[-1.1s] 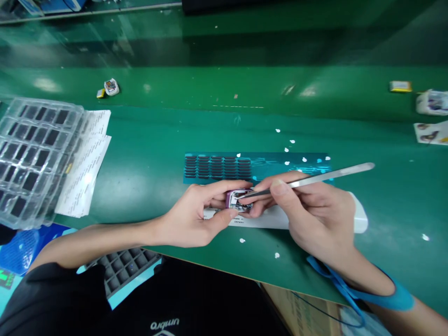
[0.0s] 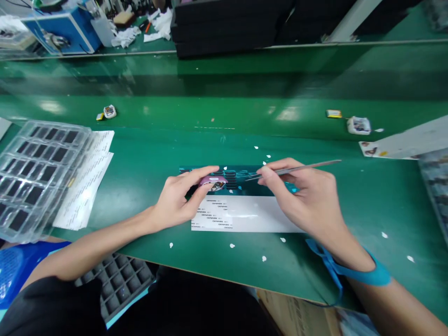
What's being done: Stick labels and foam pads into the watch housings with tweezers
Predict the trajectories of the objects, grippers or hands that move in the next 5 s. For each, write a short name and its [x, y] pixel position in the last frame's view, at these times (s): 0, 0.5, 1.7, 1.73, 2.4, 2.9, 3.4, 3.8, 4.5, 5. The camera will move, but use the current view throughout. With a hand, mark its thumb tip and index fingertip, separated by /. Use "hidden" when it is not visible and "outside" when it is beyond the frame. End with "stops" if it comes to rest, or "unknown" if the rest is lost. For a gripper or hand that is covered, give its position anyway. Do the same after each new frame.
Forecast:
metal tweezers: [294, 169] [268, 172] [287, 231] [286, 233] [253, 240] [257, 221] [273, 243] [248, 248] [250, 234] [253, 230]
pink watch housing with battery: [214, 183] [222, 193] [204, 177] [206, 179] [197, 181] [198, 181] [194, 178] [195, 181] [199, 178] [201, 176]
left hand: [211, 184]/[221, 174] [215, 192]/[223, 189] [207, 172]/[210, 179] [209, 173]/[210, 181] [211, 183]/[192, 188] [218, 185]/[197, 188] [220, 180]/[196, 187] [221, 186]/[194, 191] [219, 185]/[201, 185] [217, 183]/[202, 179]
right hand: [264, 169]/[261, 182] [250, 172]/[242, 179] [255, 204]/[244, 188] [254, 208]/[242, 192] [243, 218]/[223, 202] [247, 203]/[226, 188] [250, 214]/[234, 201] [234, 221]/[216, 213] [234, 213]/[215, 199] [236, 210]/[218, 193]

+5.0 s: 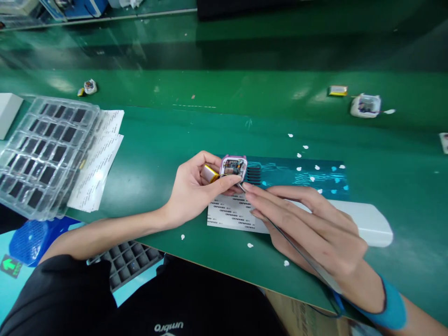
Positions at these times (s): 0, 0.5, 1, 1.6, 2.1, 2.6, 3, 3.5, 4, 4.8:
metal tweezers: [288, 238] [398, 209] hidden hidden [264, 230] [262, 235] [261, 235] [257, 236] [272, 242] [279, 242]
pink watch housing with battery: [233, 169] [173, 84] [149, 83] stops
white watch housing with battery: [366, 105] [366, 105] [354, 104] [256, 175] [239, 194] [238, 196] [238, 195] [235, 198] [231, 201] [227, 211]
left hand: [243, 176]/[223, 169] [193, 121]/[188, 95] [200, 129]/[201, 131] [230, 170]/[241, 150] [243, 196]/[250, 188] [242, 197]/[251, 192] [239, 198]/[251, 185] [237, 201]/[249, 187] [233, 199]/[245, 192] [234, 204]/[245, 209]
right hand: [262, 208]/[246, 190] [321, 178]/[299, 161] [321, 93]/[373, 108] [261, 182]/[273, 162] [256, 198]/[262, 179] [260, 207]/[246, 199] [252, 202]/[253, 183] [256, 211]/[246, 192] [260, 216]/[246, 205] [264, 208]/[248, 202]

